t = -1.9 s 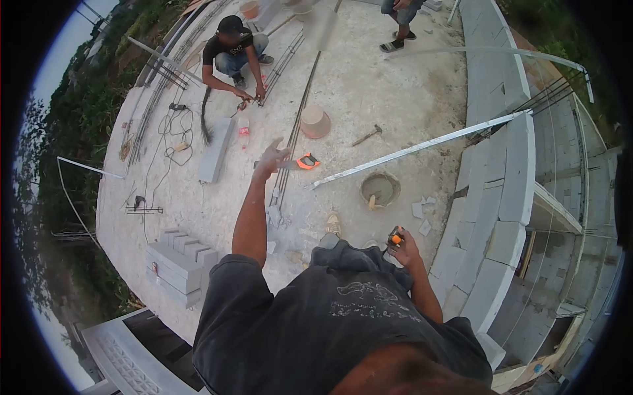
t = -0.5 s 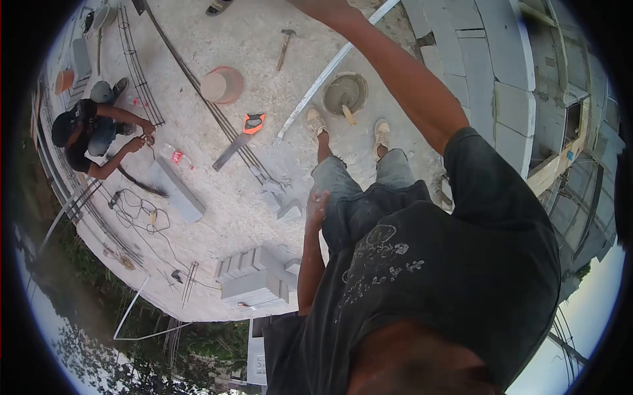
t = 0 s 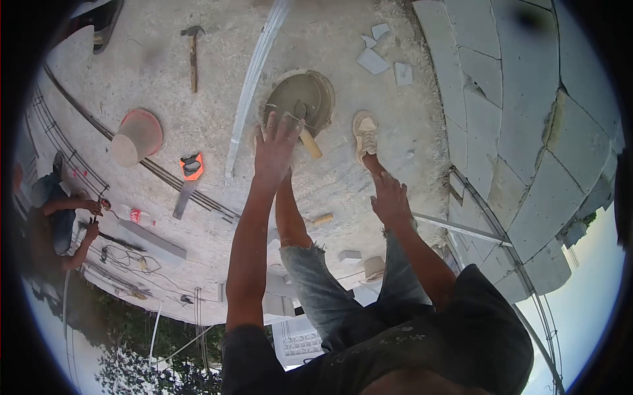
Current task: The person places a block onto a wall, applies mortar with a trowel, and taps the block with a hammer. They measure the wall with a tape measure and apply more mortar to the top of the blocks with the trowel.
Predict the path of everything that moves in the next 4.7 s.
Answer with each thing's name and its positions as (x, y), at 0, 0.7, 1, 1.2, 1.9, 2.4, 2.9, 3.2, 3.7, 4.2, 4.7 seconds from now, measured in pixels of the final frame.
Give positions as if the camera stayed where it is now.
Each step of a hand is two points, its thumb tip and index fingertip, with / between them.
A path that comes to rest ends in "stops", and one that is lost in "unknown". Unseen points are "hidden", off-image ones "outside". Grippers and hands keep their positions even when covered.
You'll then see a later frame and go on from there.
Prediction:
mortar bucket with wire handle: (300, 103) (311, 98) (320, 89) stops
pointed trowel with wooden handle: (302, 124) (315, 124) (339, 93) (337, 81) (324, 100) (330, 100) (331, 106) (359, 147) (554, 205) (599, 165) (613, 149)
left hand: (290, 144)/(297, 120) (341, 126)/(330, 122) (352, 106)/(341, 106) (313, 75)/(306, 74) (307, 233)/(295, 222) (299, 233)/(292, 226) (307, 233)/(299, 228) (326, 255)/(315, 244) (267, 306)/(238, 268) (401, 299)/(374, 273) (435, 301)/(404, 275)
right hand: (374, 198)/(378, 176) (407, 219)/(412, 208) (406, 218)/(410, 208) (399, 198)/(402, 180) (345, 113)/(346, 103) (344, 122)/(348, 106) (356, 128)/(362, 116) (413, 194)/(415, 172) (552, 338)/(552, 320) (605, 248)/(603, 232) unknown

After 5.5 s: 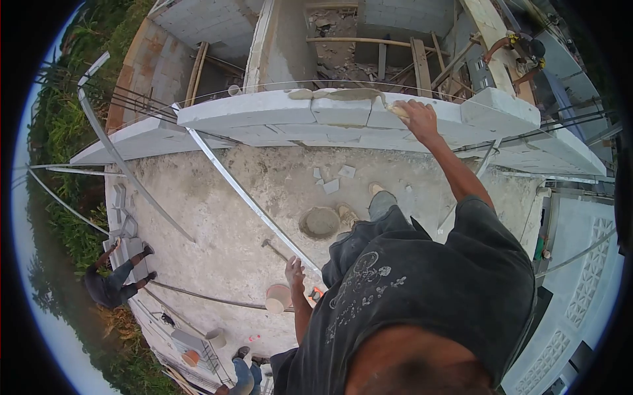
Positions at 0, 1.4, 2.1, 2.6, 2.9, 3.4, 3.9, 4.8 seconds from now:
pointed trowel with wooden handle: (366, 97) (392, 114) (320, 221) (323, 227) (330, 223) (331, 234) (446, 112) (426, 120)
left hand: (299, 258)/(294, 256) (357, 268)/(351, 267) (362, 282)/(351, 286) (357, 288)/(349, 291) (356, 287)/(347, 290) (351, 291)/(342, 290) (336, 260)/(325, 258) (311, 222)/(302, 218)
right hand: (402, 118)/(399, 103) (395, 151)/(404, 135) (337, 227)/(336, 221) (330, 231)/(332, 223) (341, 223)/(342, 216) (351, 240)/(354, 231) (462, 147)/(468, 137) (429, 150)/(438, 137)

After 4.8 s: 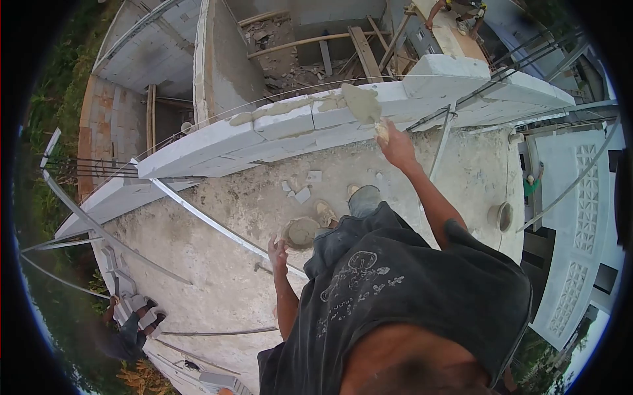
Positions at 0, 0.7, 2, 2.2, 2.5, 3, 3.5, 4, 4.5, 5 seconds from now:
pointed trowel with wooden handle: (366, 109) (320, 126) (323, 127) (369, 108) (387, 114) (407, 129) (334, 217) (298, 232) (309, 237) (313, 243)
left hand: (285, 238)/(277, 236) (289, 241)/(283, 238) (282, 256)/(276, 254) (289, 267)/(283, 265) (285, 270)/(278, 268) (320, 252)/(311, 249) (354, 285)/(342, 286) (348, 297)/(336, 302) (345, 301)/(334, 307) (328, 301)/(317, 300)
right hand: (376, 137)/(382, 121) (320, 142)/(330, 137) (335, 167)/(343, 152) (369, 143)/(380, 133) (378, 148)/(388, 140) (409, 160)/(414, 147) (354, 228)/(353, 217) (307, 233)/(304, 231) (320, 235)/(319, 227) (329, 254)/(333, 246)

